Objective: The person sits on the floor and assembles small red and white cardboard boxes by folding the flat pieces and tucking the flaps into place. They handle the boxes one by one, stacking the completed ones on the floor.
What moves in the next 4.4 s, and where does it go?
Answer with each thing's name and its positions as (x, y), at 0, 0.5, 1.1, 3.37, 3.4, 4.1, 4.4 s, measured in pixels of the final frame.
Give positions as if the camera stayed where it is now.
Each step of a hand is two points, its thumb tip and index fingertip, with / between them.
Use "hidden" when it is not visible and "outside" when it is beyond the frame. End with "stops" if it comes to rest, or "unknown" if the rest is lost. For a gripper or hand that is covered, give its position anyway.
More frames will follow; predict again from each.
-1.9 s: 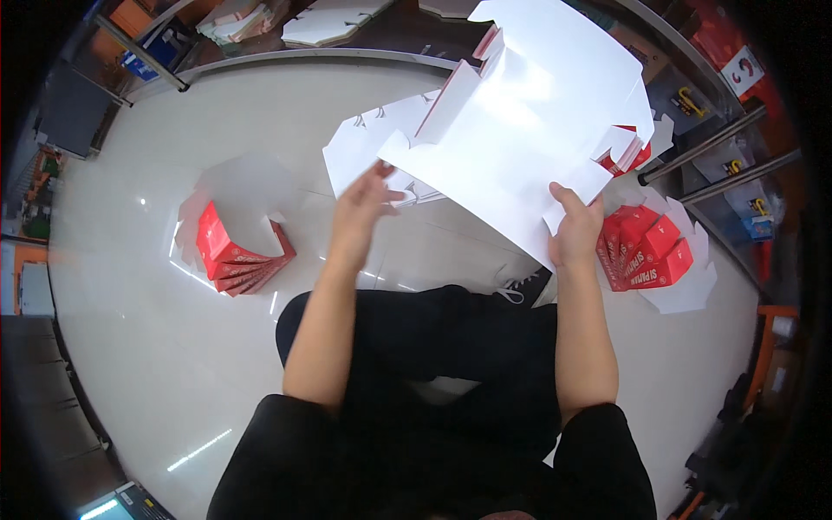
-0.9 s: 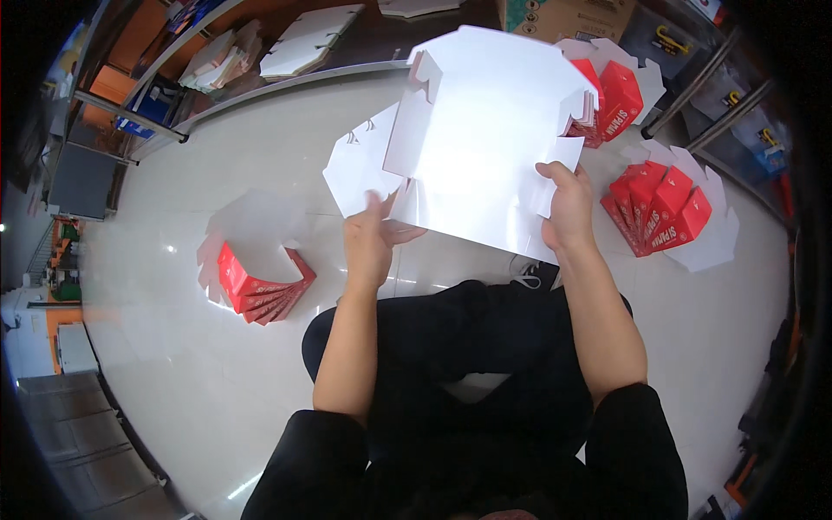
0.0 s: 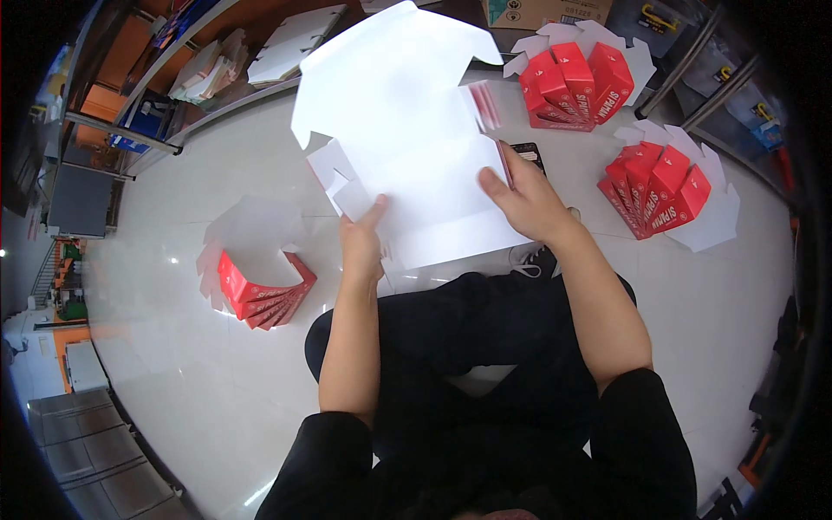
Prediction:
red and white cardboard box: (410, 143) (368, 154) (357, 157) (407, 179) (407, 178) (428, 179) (459, 178)
left hand: (379, 197)/(370, 189) (339, 192)/(347, 188) (322, 194)/(335, 197) (397, 206)/(376, 178) (394, 203)/(372, 175) (395, 211)/(377, 184) (410, 208)/(382, 183)
right hand: (477, 177)/(490, 134) (472, 167)/(473, 148) (443, 195)/(444, 186) (442, 168)/(441, 162) (439, 171)/(439, 162) (434, 187)/(444, 182) (423, 203)/(432, 201)

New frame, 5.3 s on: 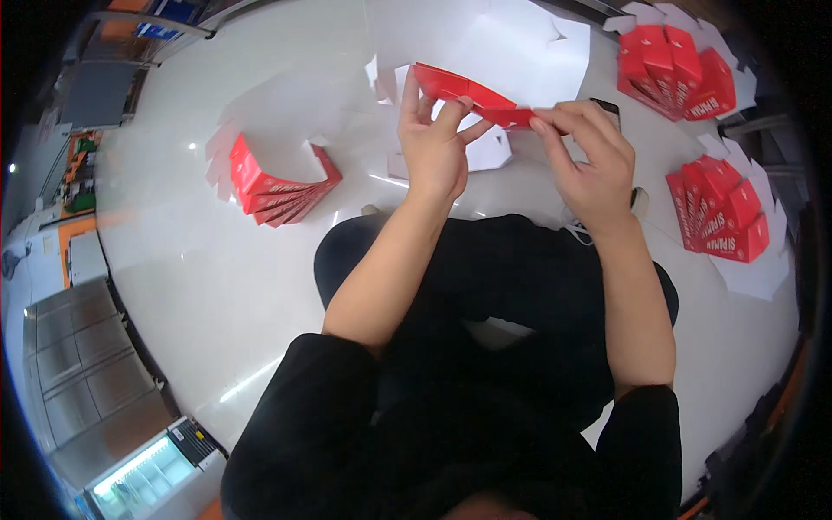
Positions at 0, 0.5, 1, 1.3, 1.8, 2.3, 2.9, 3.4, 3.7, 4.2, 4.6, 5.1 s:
red and white cardboard box: (474, 71) (519, 87) (425, 61) (451, 57) (523, 115) (517, 131) (518, 147) (502, 123) (536, 119) (522, 104) (529, 105) (542, 81)
left hand: (463, 99)/(425, 67) (496, 121)/(457, 68) (394, 78)/(372, 64) (368, 63)/(376, 49) (498, 137)/(490, 92) (491, 118)/(473, 84) (504, 136)/(486, 90) (487, 129)/(469, 87) (500, 139)/(498, 71) (452, 100)/(410, 62) (479, 119)/(455, 56) (514, 146)/(507, 75)
right hand: (544, 131)/(543, 118) (521, 132)/(526, 124) (551, 129)/(539, 98) (529, 135)/(532, 120) (545, 132)/(532, 111) (572, 107)/(570, 113) (562, 106)/(555, 107) (518, 130)/(531, 122) (517, 151)/(528, 148) (521, 181)/(520, 179) (523, 153)/(529, 155) (529, 139)/(539, 122)

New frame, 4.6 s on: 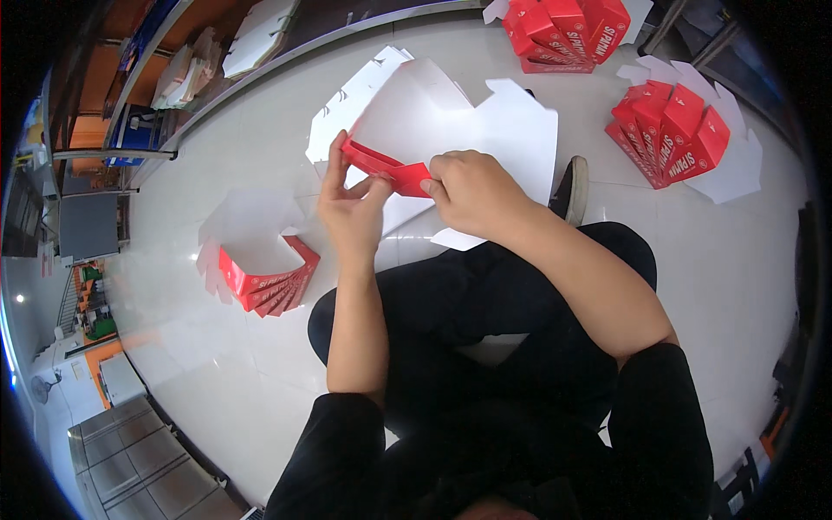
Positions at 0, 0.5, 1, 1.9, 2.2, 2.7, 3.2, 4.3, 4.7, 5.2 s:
red and white cardboard box: (435, 136) (432, 111) (388, 105) (387, 93) (334, 109) (244, 108) (243, 145) stops
red and white cardboard box: (341, 117) (341, 117) (341, 117) (341, 117) (341, 117) (341, 117) (328, 178) (383, 158) (361, 160) (361, 162)
left hand: (383, 176)/(345, 132) (419, 186)/(382, 132) (310, 164)/(309, 151) (355, 143)/(359, 140) (329, 143)/(298, 139) (275, 169)/(249, 164) (296, 164)/(268, 151) (416, 169)/(400, 159) (377, 162)/(382, 161) (358, 149)/(361, 137)
right hand: (435, 185)/(443, 185) (429, 173)/(432, 154) (440, 172)/(455, 152) (471, 148)/(472, 137) (446, 111)/(454, 96) (286, 110)/(293, 95) (335, 172)/(354, 159) (407, 139)/(399, 149) (408, 130)/(406, 136) (392, 142)/(397, 142)

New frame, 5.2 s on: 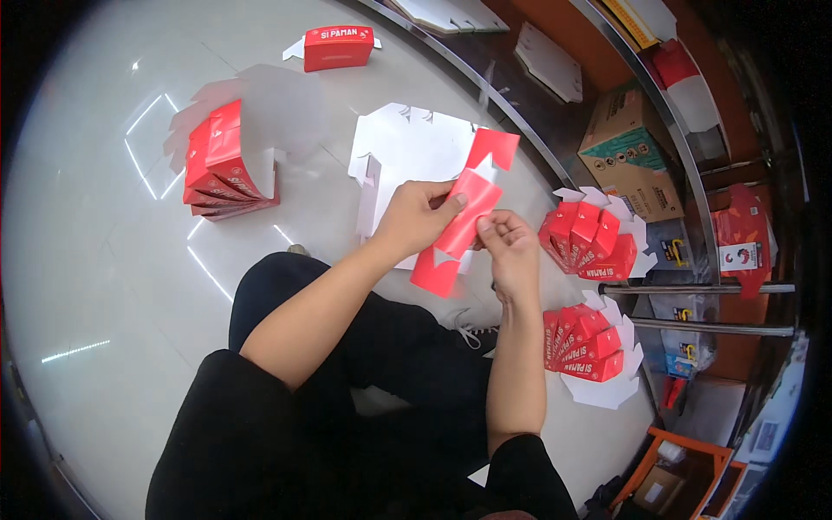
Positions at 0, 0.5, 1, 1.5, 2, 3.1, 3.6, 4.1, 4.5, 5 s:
red and white cardboard box: (465, 212) (499, 215) (497, 217) (482, 207) (510, 192) (474, 167) (475, 168) (471, 168) (475, 169) (516, 208)
left hand: (465, 198)/(458, 184) (464, 208)/(465, 194) (472, 236)/(482, 182) (460, 223)/(465, 162) (441, 203)/(441, 147) (395, 150)/(385, 128) (402, 154)/(389, 129) (400, 155)/(386, 130) (404, 166)/(391, 142) (398, 170)/(393, 148)
right hand: (482, 218)/(480, 219) (516, 212)/(523, 204) (531, 214)/(527, 210) (484, 215)/(490, 211) (499, 244)/(495, 232) (526, 286)/(516, 268) (523, 285)/(520, 261) (520, 285)/(512, 267) (513, 253)/(523, 228) (438, 271)/(441, 262)

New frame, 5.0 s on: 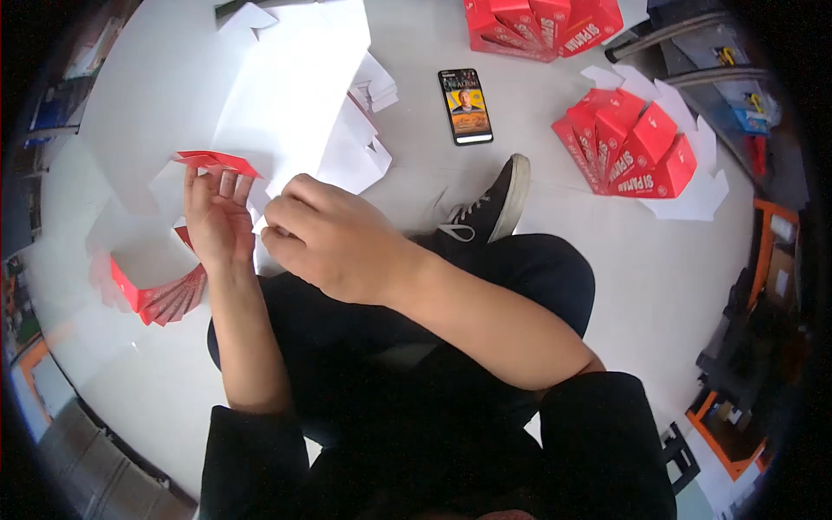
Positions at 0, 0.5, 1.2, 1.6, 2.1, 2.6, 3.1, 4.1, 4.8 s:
red and white cardboard box: (266, 104) (296, 101) (283, 111) (315, 111) (250, 135) (321, 163) (297, 172) (319, 182) (286, 143)
left hand: (210, 171)/(203, 151) (262, 170)/(224, 140) (240, 172)/(205, 147) (268, 170)/(233, 135) (181, 178)/(181, 154) (285, 190)/(246, 142) (264, 192)/(241, 145) (280, 180)/(242, 121) (203, 175)/(168, 156)
right hand: (283, 247)/(278, 235) (308, 165)/(318, 143) (293, 179)/(302, 162) (301, 182)/(311, 180) (353, 168)/(345, 149) (282, 171)/(276, 150) (310, 139)/(317, 131) (294, 171)/(306, 163) (294, 235)/(294, 227)

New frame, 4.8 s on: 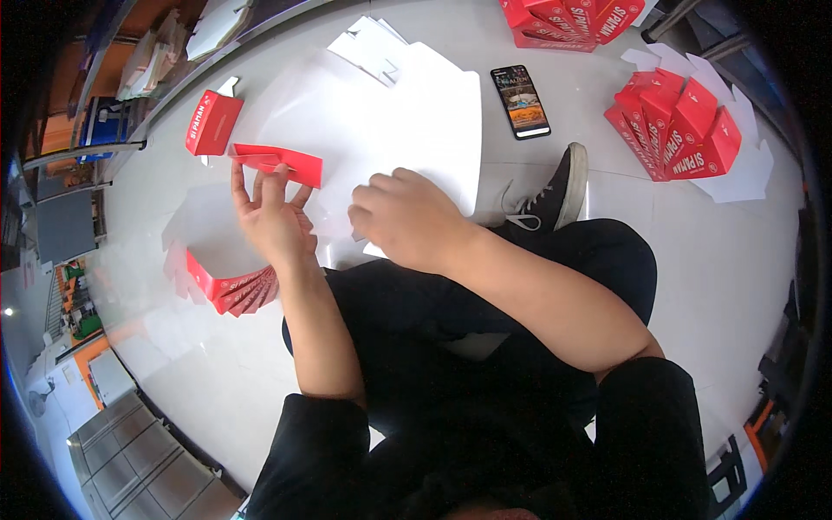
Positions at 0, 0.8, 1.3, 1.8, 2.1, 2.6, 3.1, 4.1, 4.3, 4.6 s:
red and white cardboard box: (213, 122) (213, 122) (213, 122) (215, 120) (241, 139) (247, 145) (250, 156) stops
red and white cardboard box: (358, 143) (387, 127) (388, 48) (384, 52) (381, 51) (215, 120) (232, 141) stops
red and white cardboard box: (368, 52) (368, 52) (368, 52) (368, 52) (368, 52) (368, 52) (328, 141) (256, 121) (300, 75) (492, 48)
left hand: (281, 171)/(245, 157) (353, 176)/(324, 125) (212, 87)/(199, 76) (225, 120)/(214, 117) (264, 144)/(262, 143) (290, 147)/(269, 135) (304, 148)/(291, 148) (322, 178)/(324, 165) (323, 179)/(318, 170) (301, 184)/(302, 177)
right hand: (369, 222)/(369, 216) (375, 179)/(383, 152) (398, 106)/(402, 112) (402, 105)/(406, 106) (402, 108)/(403, 107) (254, 127)/(252, 127) (306, 124)/(321, 104) (347, 194)/(352, 153) (340, 156)/(369, 107) (366, 135)/(375, 120)

